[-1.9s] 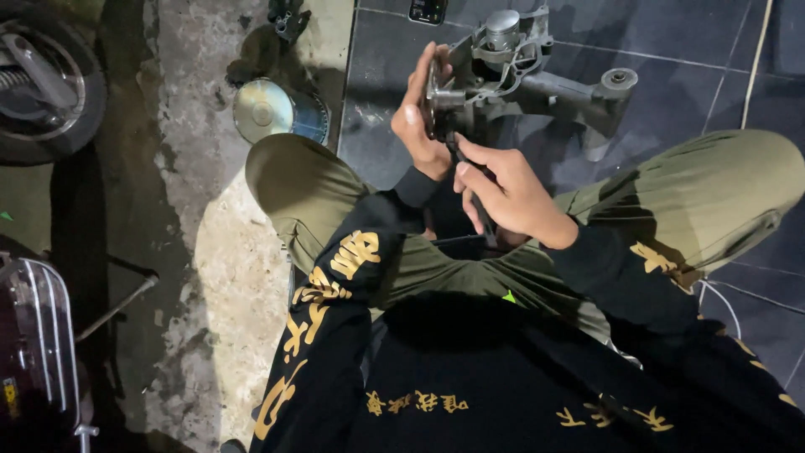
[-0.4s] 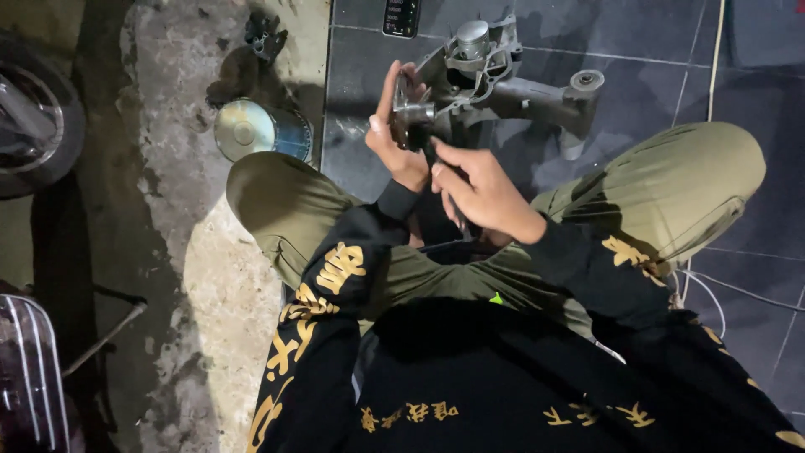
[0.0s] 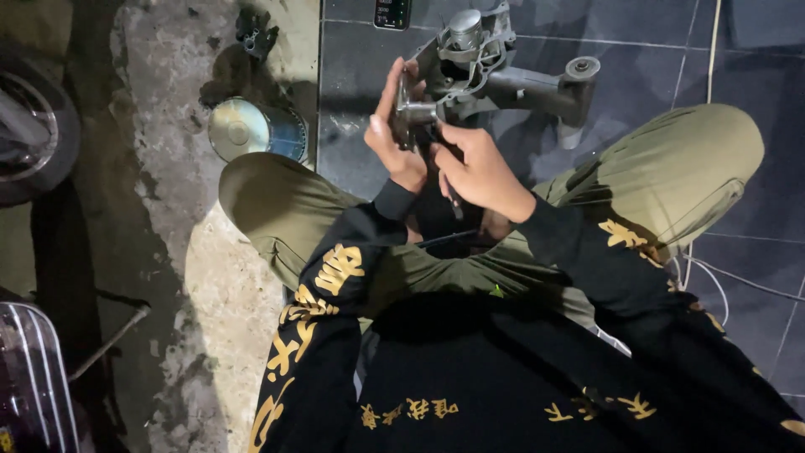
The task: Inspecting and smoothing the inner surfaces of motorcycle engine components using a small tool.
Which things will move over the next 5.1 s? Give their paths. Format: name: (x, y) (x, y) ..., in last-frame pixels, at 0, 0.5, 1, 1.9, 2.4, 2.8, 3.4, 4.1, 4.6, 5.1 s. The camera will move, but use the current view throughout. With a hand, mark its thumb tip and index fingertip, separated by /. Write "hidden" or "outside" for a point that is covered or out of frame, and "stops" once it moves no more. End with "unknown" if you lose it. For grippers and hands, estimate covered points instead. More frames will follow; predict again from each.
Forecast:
round perforated metal disc with hub: (410, 111) (394, 105) (401, 108) (379, 174) (443, 216) (436, 210) (434, 200) (429, 175) (373, 167) (372, 158)
slim dark metal hand tool: (444, 170) (441, 182) (436, 184) (435, 196) (517, 129) (492, 130) hidden hidden hidden hidden
left hand: (371, 120)/(398, 68) (353, 108)/(379, 64) (359, 108)/(387, 68) (340, 163)/(370, 149) (423, 195)/(440, 196) (413, 192)/(430, 189) (414, 182)/(427, 175) (410, 158)/(410, 158) (372, 155)/(367, 159) (377, 147)/(374, 146)
right hand: (431, 147)/(411, 132) (425, 161)/(409, 135) (425, 167)/(418, 133) (431, 204)/(423, 199) (518, 118)/(509, 120) (501, 106)/(482, 108) (498, 109)/(478, 104) (497, 114)/(473, 114) (498, 113)/(475, 123) (500, 106)/(477, 116)

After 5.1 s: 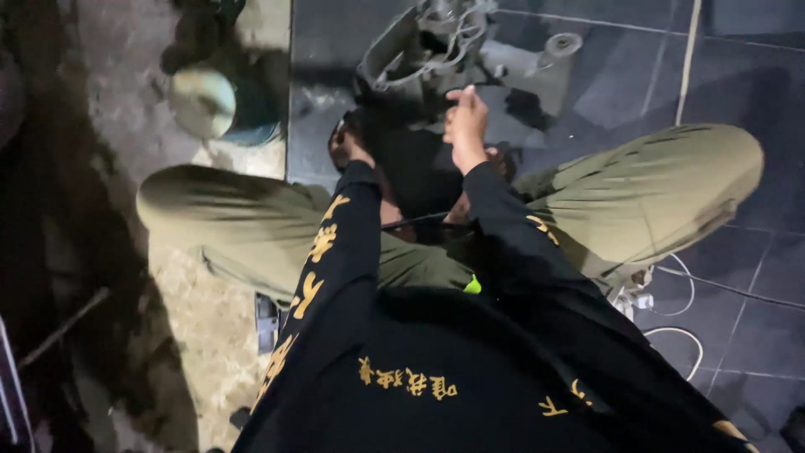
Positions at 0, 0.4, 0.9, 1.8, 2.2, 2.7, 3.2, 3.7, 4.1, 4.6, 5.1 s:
round perforated metal disc with hub: (342, 138) (348, 130) (354, 140) (361, 136) stops
slim dark metal hand tool: hidden (459, 94) (461, 85) (463, 84) (461, 88) (464, 84) (466, 88) (466, 92) (464, 80) (472, 79) (482, 61)
left hand: (348, 128)/(345, 126) (338, 121)/(340, 127) (336, 138)/(340, 137) (342, 139)/(333, 146) (325, 148)/(334, 146) (321, 128)/(330, 146) (328, 132)/(327, 148) (312, 74)/(310, 71) (400, 103)/(401, 89) (172, 186)/(165, 176) (210, 173)/(208, 160)
right hand: (471, 87)/(448, 98) (462, 98)/(441, 108) (464, 94)/(442, 104) (466, 93)/(443, 104) (462, 99)/(439, 110) (465, 95)/(445, 103) (463, 98)/(473, 89) (464, 102)/(470, 88) (465, 93)/(468, 74) (471, 96)/(477, 76) (481, 74)/(487, 51)

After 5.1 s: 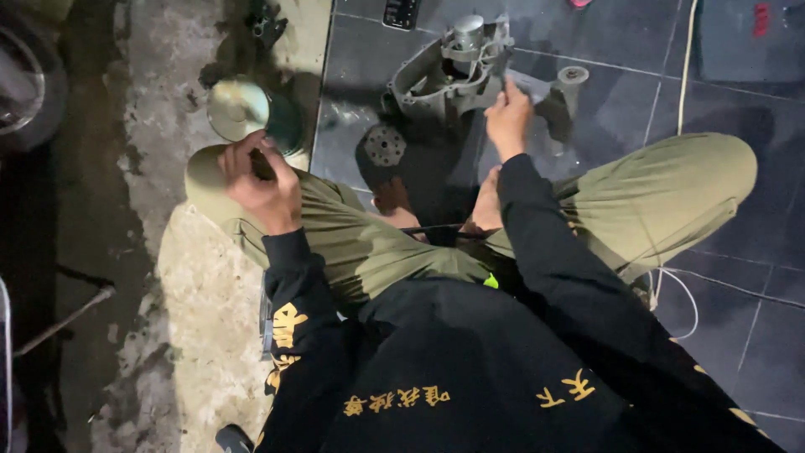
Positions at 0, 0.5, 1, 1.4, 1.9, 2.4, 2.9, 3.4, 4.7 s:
slim dark metal hand tool: (503, 83) (516, 72) (519, 71) (516, 75) (498, 58) (498, 59) (498, 60) (498, 61) hidden
left hand: (262, 146)/(262, 134) (265, 140)/(273, 131) (270, 138)/(274, 129) (278, 142)/(285, 133) (327, 144)/(325, 136) (331, 140)/(326, 133) (328, 141)/(327, 137) (341, 157)/(332, 153) (347, 163)/(336, 155)
right hand: (502, 93)/(508, 74) (513, 92)/(523, 72) (514, 88)/(522, 67) (513, 89)/(519, 69) (496, 74)/(498, 50) (518, 90)/(518, 69) (534, 76)/(532, 61) (503, 81)/(508, 75) (507, 83)/(505, 68)

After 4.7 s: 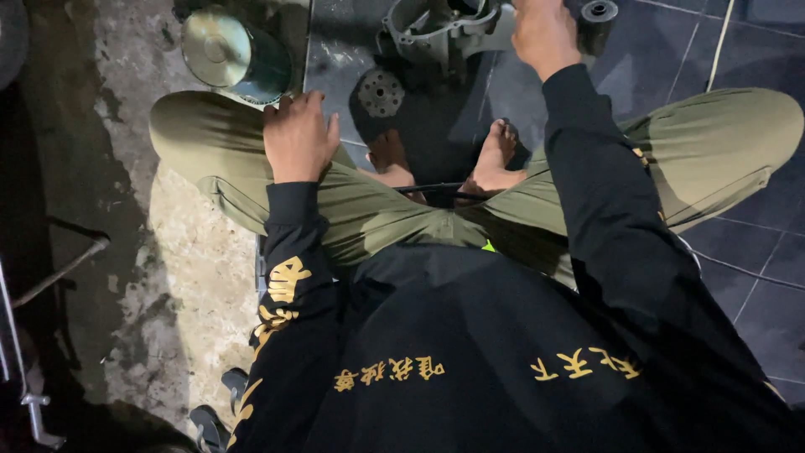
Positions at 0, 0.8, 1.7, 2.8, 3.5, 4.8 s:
slim dark metal hand tool: hidden hidden (531, 31) (504, 34) (492, 46) (495, 35)
right hand: (517, 21)/(515, 2) (518, 28)/(514, 16) (534, 24)/(545, 26) (500, 53)/(507, 28) (476, 67)/(499, 39) (477, 65)/(500, 33)

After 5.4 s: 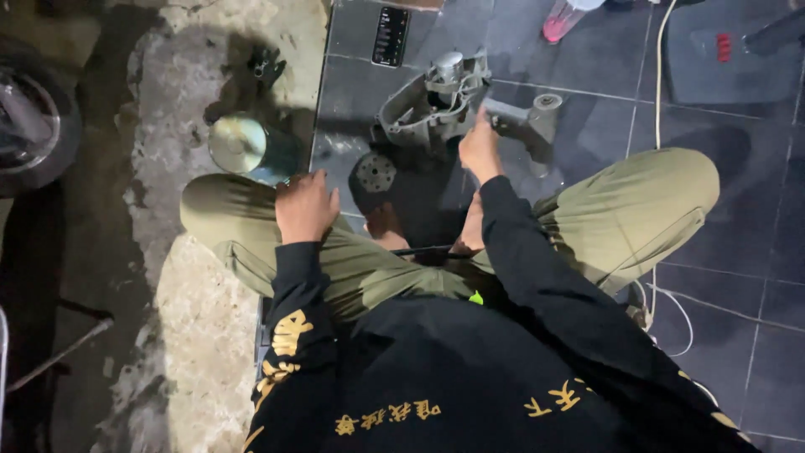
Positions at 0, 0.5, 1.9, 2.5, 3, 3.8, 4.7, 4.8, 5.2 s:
slim dark metal hand tool: (482, 108) (488, 95) (489, 86) (482, 98) (482, 94) (474, 94) stops
right hand: (470, 136)/(479, 112) (499, 116)/(492, 93) (500, 102)/(489, 83) (484, 125)/(485, 92) (493, 113)/(483, 90) (489, 114)/(478, 89) (484, 122)/(476, 90) stops

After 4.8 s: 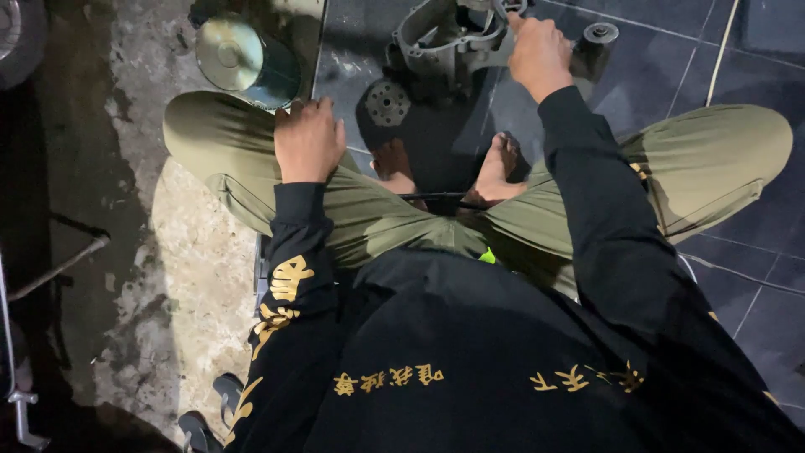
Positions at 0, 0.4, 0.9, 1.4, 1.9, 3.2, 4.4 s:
slim dark metal hand tool: (508, 14) (509, 13) (525, 23) (523, 20) (523, 23) (533, 22) (532, 18)
right hand: (524, 49)/(512, 13) (521, 49)/(514, 8) (533, 40)/(528, 13) (525, 52)/(526, 20) (520, 64)/(526, 23) (532, 52)/(540, 22) (513, 56)/(538, 24)

